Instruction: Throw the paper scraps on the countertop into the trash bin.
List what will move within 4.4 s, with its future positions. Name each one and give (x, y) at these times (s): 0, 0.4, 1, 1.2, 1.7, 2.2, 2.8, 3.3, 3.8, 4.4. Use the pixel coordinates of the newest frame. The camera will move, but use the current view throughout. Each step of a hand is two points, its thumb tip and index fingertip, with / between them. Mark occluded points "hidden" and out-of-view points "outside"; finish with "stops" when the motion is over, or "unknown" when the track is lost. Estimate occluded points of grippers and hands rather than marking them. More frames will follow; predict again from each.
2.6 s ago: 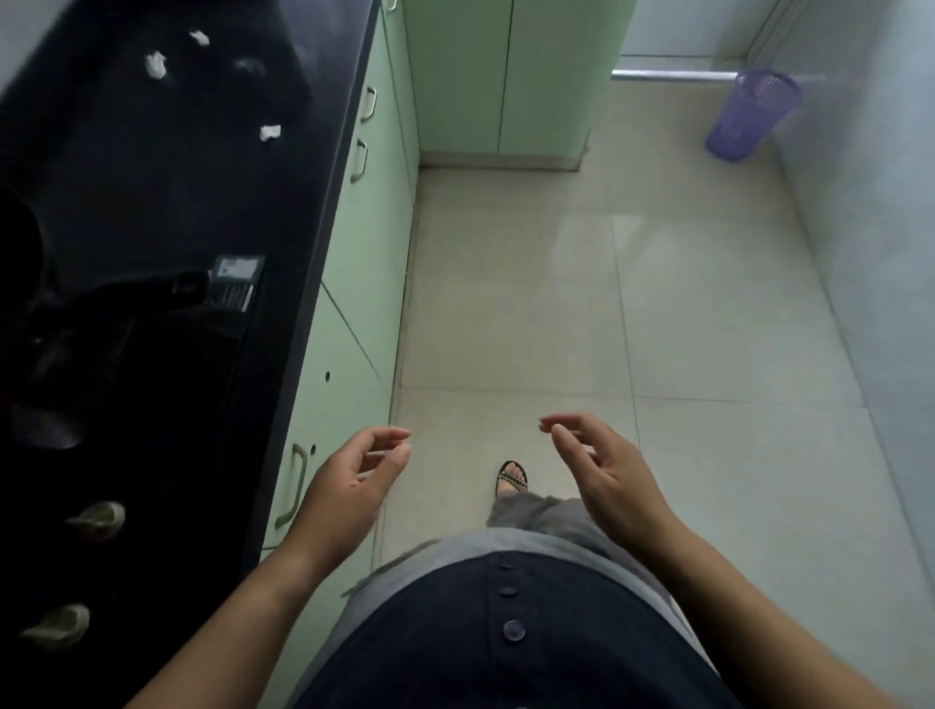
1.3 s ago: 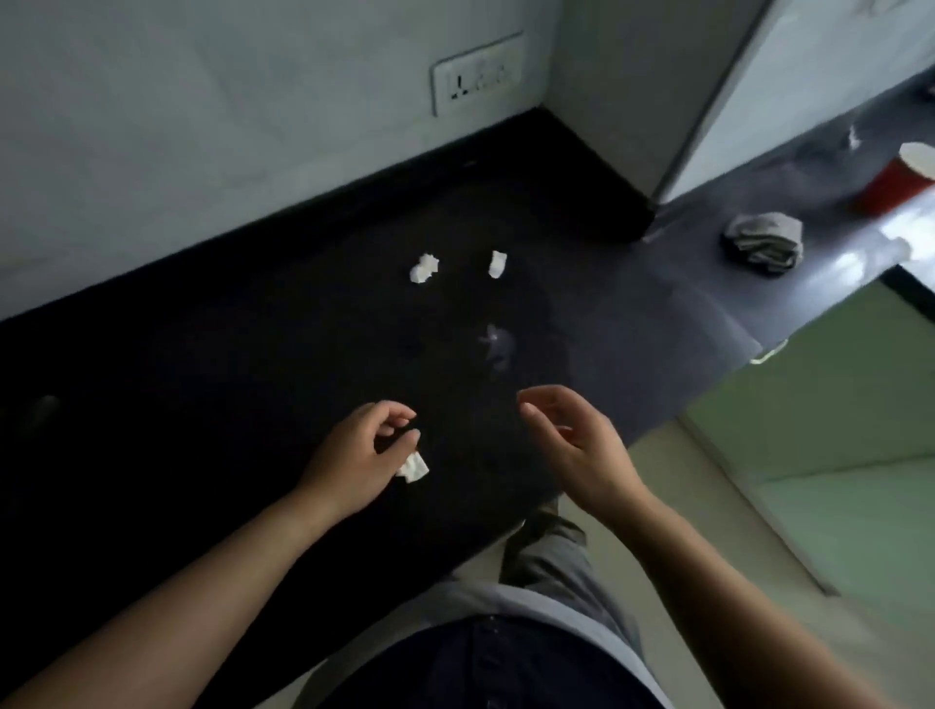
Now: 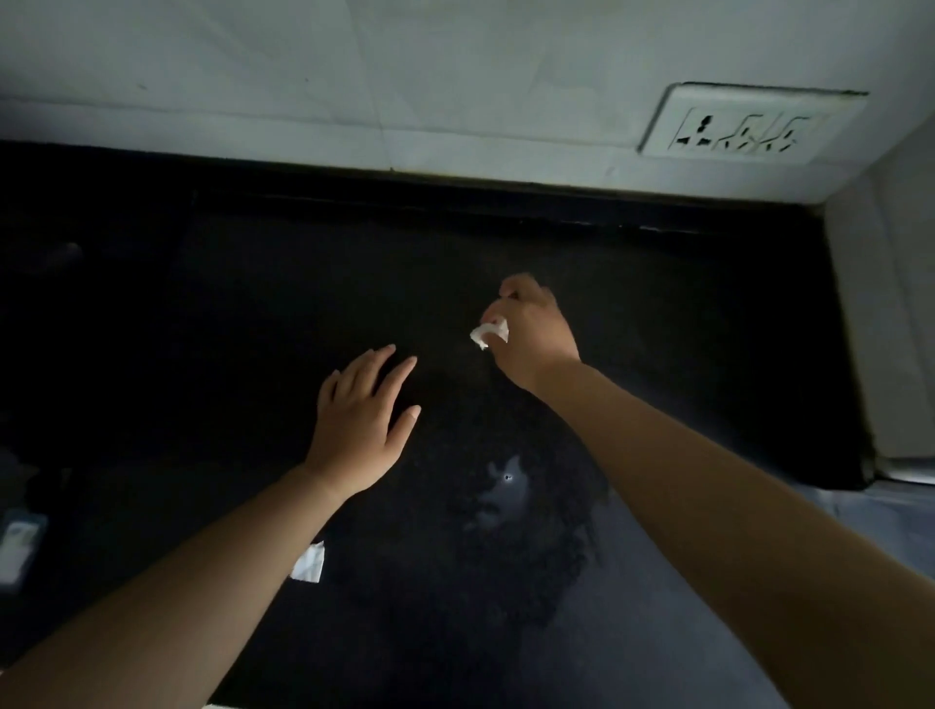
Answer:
crumpled white paper scrap: (489, 332) (454, 395) (280, 580) (276, 587) (262, 582) (274, 601) hidden hidden hidden hidden
left hand: (416, 406)/(408, 362) (368, 418)/(368, 373) (203, 586)/(231, 525) (180, 598)/(222, 535) (188, 594)/(224, 534) (175, 600)/(222, 536) outside outside unknown
right hand: (491, 332)/(484, 324) (463, 385)/(457, 390) (276, 575)/(272, 562) (263, 590)/(275, 548) (254, 578)/(285, 549) (262, 595)/(280, 585) outside outside unknown

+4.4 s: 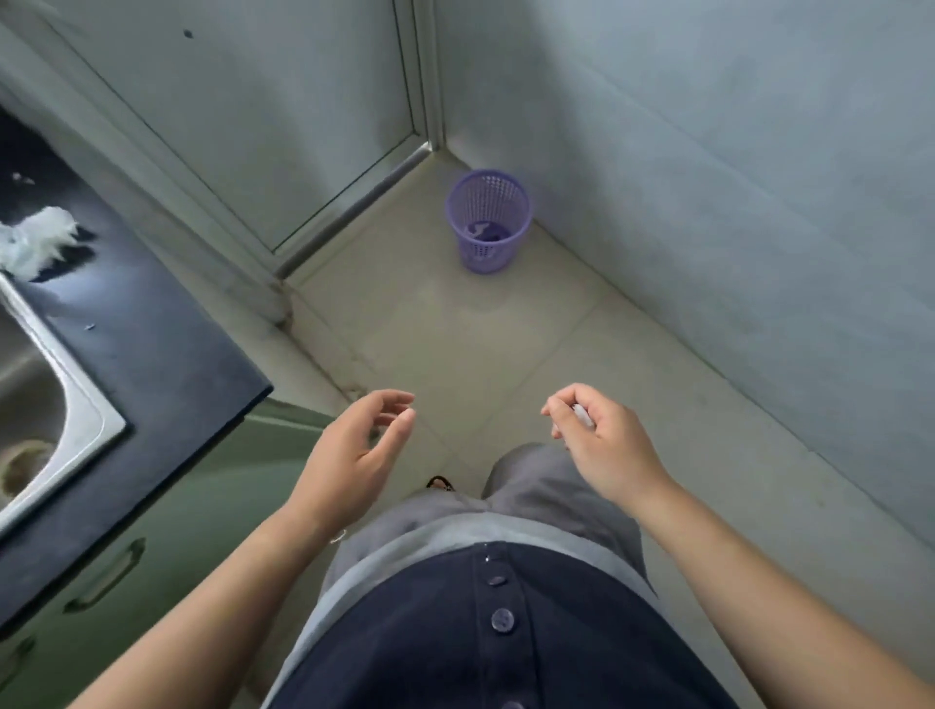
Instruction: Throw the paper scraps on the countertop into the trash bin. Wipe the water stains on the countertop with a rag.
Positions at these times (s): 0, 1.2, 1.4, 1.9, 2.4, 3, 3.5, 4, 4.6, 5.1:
crumpled white paper scrap: (583, 415) (551, 18) (523, 53) (486, 175) hidden hidden hidden hidden hidden hidden
left hand: (409, 413)/(416, 402) (469, 16)/(473, 24) (459, 59)/(460, 69) (450, 183)/(444, 180) (452, 194)/(445, 190) (444, 31)/(442, 39) outside (480, 92)/(481, 83) (540, 313)/(528, 313) (456, 686)/(445, 671)
right hand: (552, 401)/(548, 423) (531, 16)/(534, 25) (506, 53)/(510, 58) (477, 177)/(481, 178) (479, 199)/(485, 201) (482, 26)/(481, 38) outside (515, 9)/(510, 30) (485, 229)/(483, 254) (342, 589)/(355, 590)

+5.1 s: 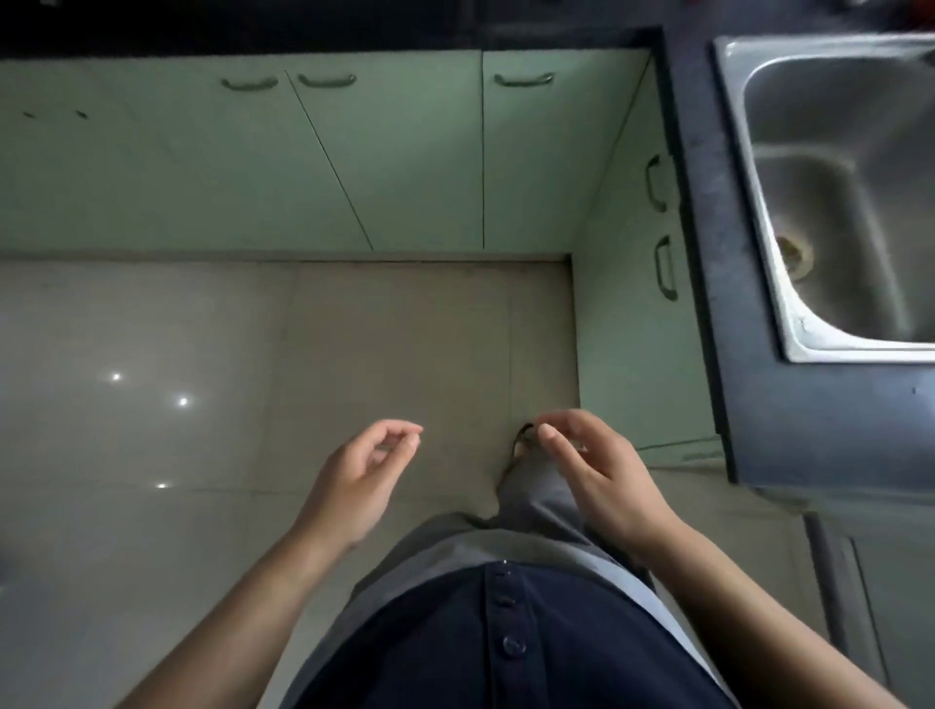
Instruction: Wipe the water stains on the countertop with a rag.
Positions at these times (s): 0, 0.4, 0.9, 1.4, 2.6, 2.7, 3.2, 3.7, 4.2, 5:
left hand: (413, 438)/(427, 439) (451, 155)/(461, 161) (477, 19)/(482, 26) outside outside outside outside outside outside outside
right hand: (542, 430)/(530, 430) (550, 124)/(540, 143) outside outside outside outside outside outside outside outside

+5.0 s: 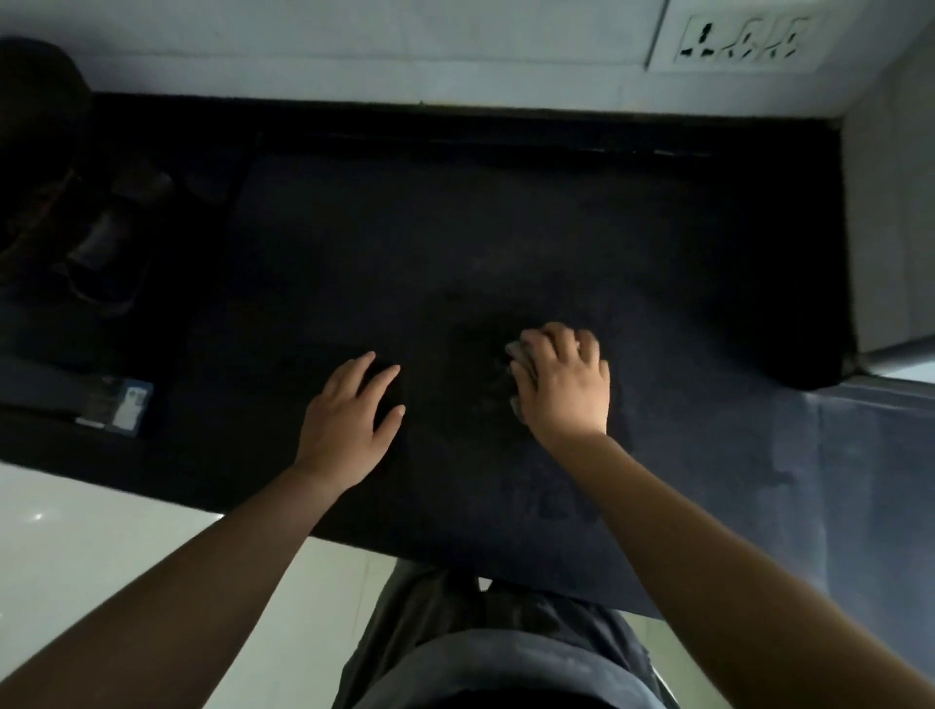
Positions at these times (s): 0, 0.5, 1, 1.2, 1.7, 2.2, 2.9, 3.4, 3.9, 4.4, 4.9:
grey rag: (520, 365) (554, 338) (545, 378) (481, 335) (525, 339) (504, 407) (511, 322) (402, 353) (407, 295) (440, 381) (419, 441)
left hand: (399, 407)/(393, 365) (396, 344)/(415, 312) (394, 342)/(417, 314) (394, 340)/(418, 314) (393, 341)/(418, 315) (392, 340)/(417, 314) (374, 328)/(389, 298) (338, 352)/(343, 315) (340, 353)/(343, 317) (309, 388)/(330, 355) (273, 432)/(305, 397)
right hand: (519, 364)/(530, 338) (554, 331)/(577, 324) (545, 369)/(574, 366) (476, 330)/(506, 317) (522, 334)/(553, 330) (497, 404)/(527, 394) (507, 319)/(530, 305) (391, 370)/(403, 343) (400, 304)/(423, 280) (428, 387)/(462, 376) (409, 437)/(441, 424)

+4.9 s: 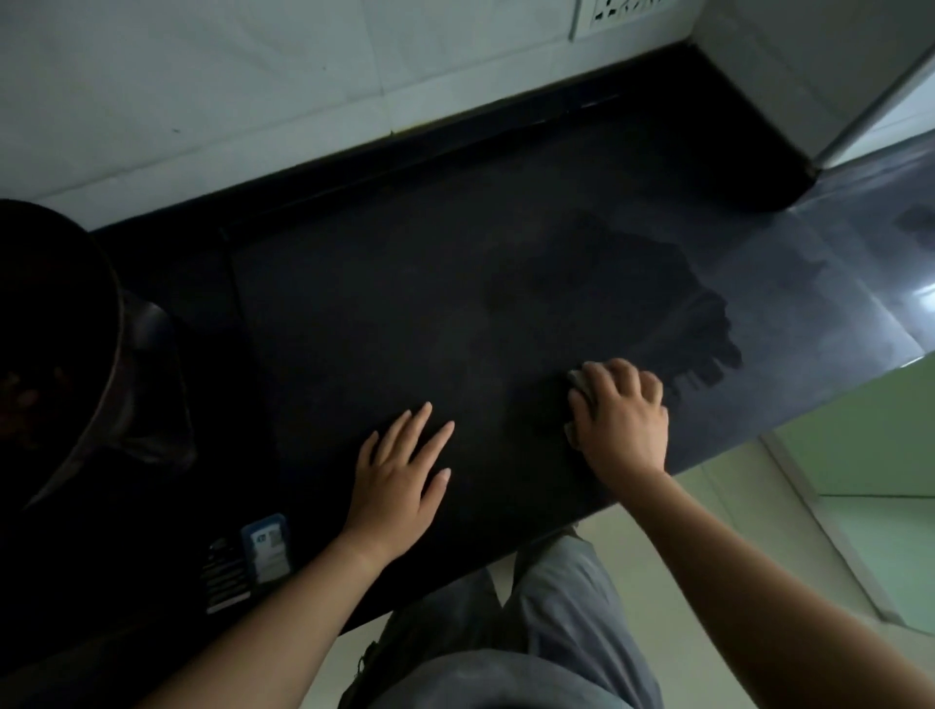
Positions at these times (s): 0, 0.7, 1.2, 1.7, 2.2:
grey rag: (580, 392) (646, 449) outside outside outside
left hand: (445, 471)/(448, 425) (475, 464)/(468, 421) outside outside outside
right hand: (574, 391)/(587, 368) (639, 438)/(650, 410) outside outside outside

